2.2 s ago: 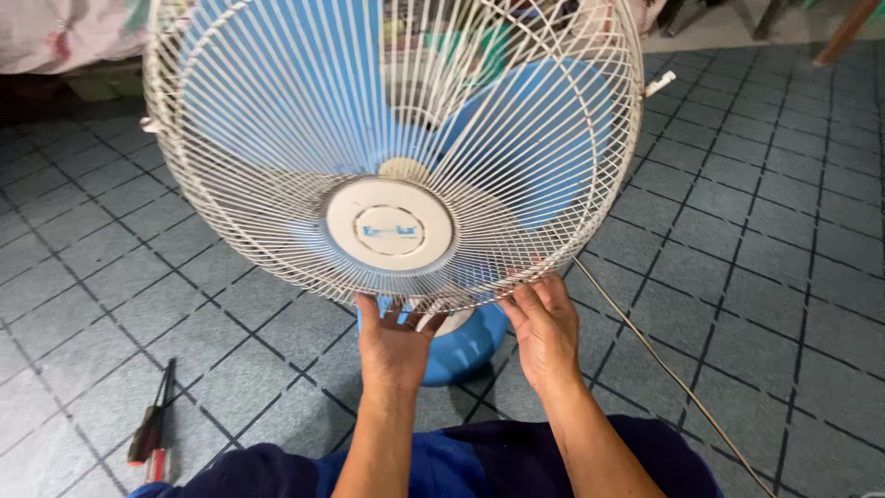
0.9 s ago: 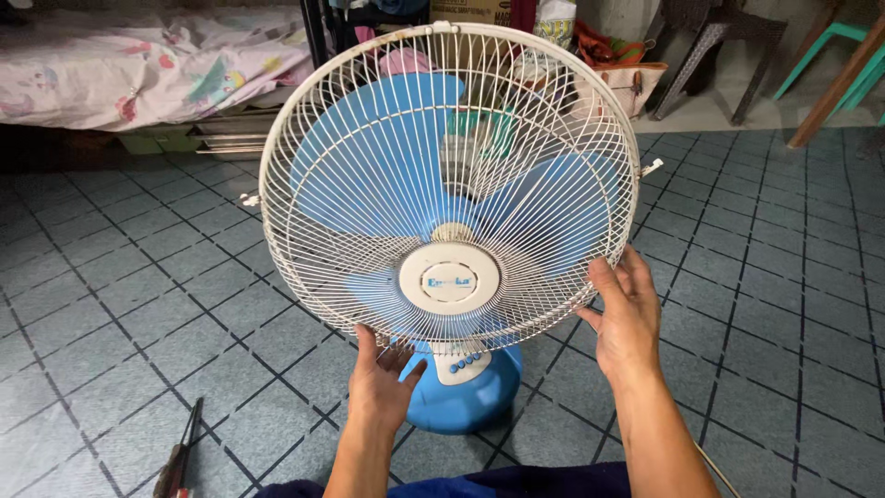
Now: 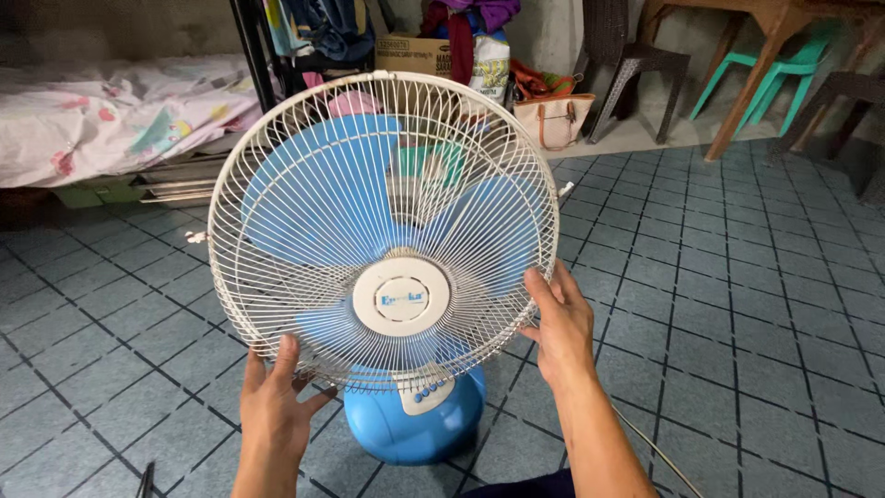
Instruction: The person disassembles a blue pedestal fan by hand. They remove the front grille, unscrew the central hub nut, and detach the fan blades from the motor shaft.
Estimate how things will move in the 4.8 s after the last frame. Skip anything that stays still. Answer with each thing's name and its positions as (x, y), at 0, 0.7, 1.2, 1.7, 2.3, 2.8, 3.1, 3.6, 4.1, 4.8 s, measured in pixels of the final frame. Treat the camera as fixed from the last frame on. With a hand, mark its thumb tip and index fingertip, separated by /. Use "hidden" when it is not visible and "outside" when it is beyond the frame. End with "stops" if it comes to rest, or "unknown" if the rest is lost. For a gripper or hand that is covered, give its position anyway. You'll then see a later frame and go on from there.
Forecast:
white wire front fan grille: (391, 256) (391, 254) (386, 249) (387, 252) (384, 255) (375, 251) (352, 297) (227, 397) outside outside
left hand: (288, 337)/(271, 332) (289, 330)/(268, 348) (284, 328)/(260, 347) (291, 330)/(251, 351) (270, 332)/(267, 338) (263, 348)/(249, 345) (227, 372)/(207, 357) outside/(22, 424) outside outside
right hand: (532, 274)/(548, 256) (544, 250)/(553, 244) (501, 144)/(530, 129) (433, 77)/(439, 50) (384, 57)/(376, 53) (383, 50)/(376, 40) (392, 120)/(385, 102) (385, 303)/(377, 289) (312, 398)/(289, 409) (280, 446)/(281, 403)

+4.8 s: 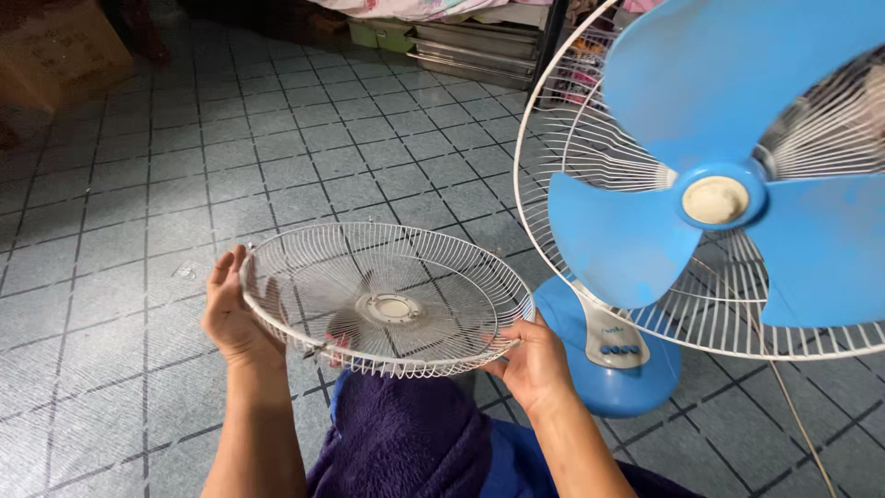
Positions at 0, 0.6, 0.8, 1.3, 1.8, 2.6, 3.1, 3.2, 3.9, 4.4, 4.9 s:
white wire front fan grille: (387, 300) (398, 269) (401, 271) (357, 269) (347, 271) (323, 270) (311, 276) stops
pair of screwdrivers with black and red handles: (340, 332) (339, 311) (309, 315) (226, 349) (229, 361) stops
left hand: (234, 279)/(228, 257) (355, 329)/(351, 304) (318, 344)/(311, 323) (234, 378)/(227, 360) (260, 349)/(247, 314) (250, 353)/(258, 317) (305, 336)/(296, 317) (306, 335)/(296, 317) (333, 333)/(307, 323) (342, 333)/(317, 319) (390, 305)/(370, 292)
right hand: (504, 329)/(508, 291) (501, 311)/(509, 266) (493, 311)/(505, 268) (429, 300)/(453, 259) (420, 306)/(442, 258) (370, 311)/(394, 268) (336, 332)/(340, 290) (335, 334)/(339, 292) (336, 328)/(340, 293) (359, 320)/(361, 288) (412, 325)/(416, 290)

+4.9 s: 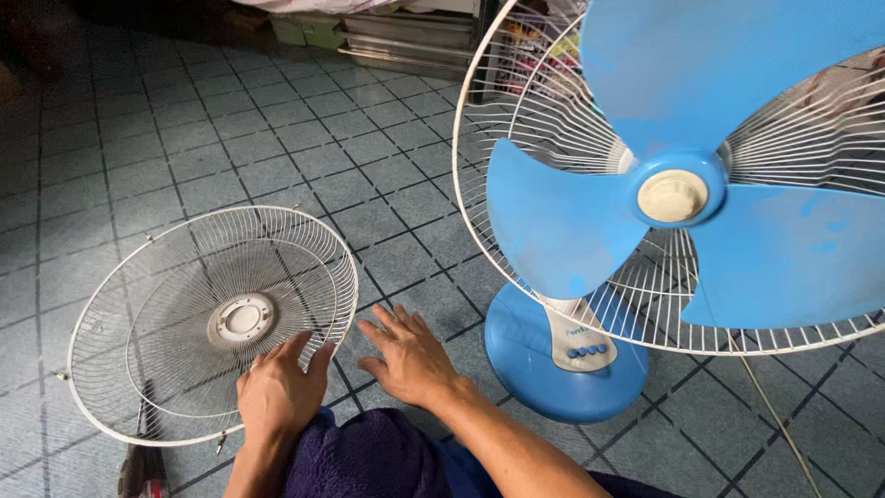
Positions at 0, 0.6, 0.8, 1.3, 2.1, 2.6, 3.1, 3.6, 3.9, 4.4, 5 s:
cream plastic hub nut: (672, 196) (672, 196) (672, 196) (672, 196) (672, 196) (672, 196) (672, 196) (710, 218) (704, 219) stops
blue three-blade fan propeller: (675, 188) (675, 188) (675, 188) (675, 188) (715, 212) (710, 205) (696, 211) (718, 207) (709, 206) stops
left hand: (330, 348)/(306, 333) (500, 287)/(477, 254) (575, 272)/(547, 231) (663, 232)/(612, 174) (691, 267)/(664, 243) (708, 277)/(660, 244) (666, 233)/(650, 242) (662, 208)/(671, 220) (655, 208)/(653, 224) (657, 212)/(651, 222) (659, 212)/(660, 219)
right hand: (359, 366)/(361, 323) (524, 335)/(551, 284) (606, 331)/(644, 278) (691, 347)/(732, 306) (725, 359)/(731, 345) (740, 363)/(748, 350) (744, 301)/(811, 270) (730, 226)/(781, 222) (733, 228)/(781, 230) (723, 233)/(769, 234) (722, 235)/(777, 229)

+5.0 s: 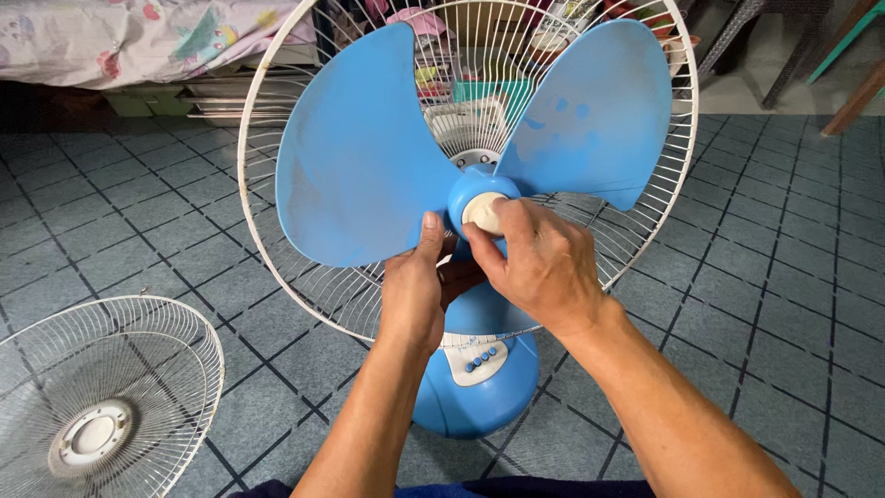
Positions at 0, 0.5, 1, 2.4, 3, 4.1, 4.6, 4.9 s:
cream plastic hub nut: (485, 214) (488, 215) (476, 211) (498, 206) (527, 193) (528, 185) (539, 171) (533, 171)
right hand: (468, 225)/(498, 212) (473, 226)/(499, 209) (461, 222)/(494, 207) (482, 250)/(503, 211) (487, 240)/(503, 209) (486, 265)/(512, 216) (488, 250)/(506, 205) (488, 246)/(511, 200)

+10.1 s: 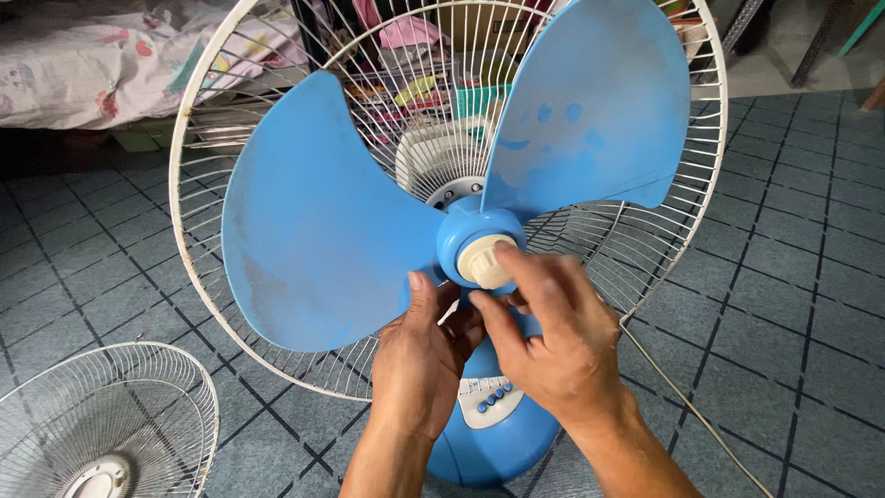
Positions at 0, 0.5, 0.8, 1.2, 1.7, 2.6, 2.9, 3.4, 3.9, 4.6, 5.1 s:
cream plastic hub nut: (487, 261) (487, 261) (487, 261) (486, 261) (488, 262) (490, 261) (490, 262) (493, 288) (428, 411) (282, 491) (208, 457)
left hand: (409, 271)/(457, 265) (409, 272)/(461, 268) (410, 273)/(459, 262) (412, 274)/(454, 265) (411, 271)/(465, 265) (411, 272)/(459, 267) (411, 273)/(461, 268) (401, 289)/(446, 287) (351, 418)/(366, 396) (195, 472)/(202, 455) (156, 450)/(167, 446)
right hand: (478, 294)/(505, 252) (481, 291)/(499, 249) (481, 287)/(508, 249) (483, 293)/(502, 253) (479, 285)/(510, 253) (474, 285)/(516, 260) (473, 285)/(514, 260) (479, 309)/(518, 281) (420, 437)/(447, 410) outside/(297, 486) (209, 470)/(220, 441)

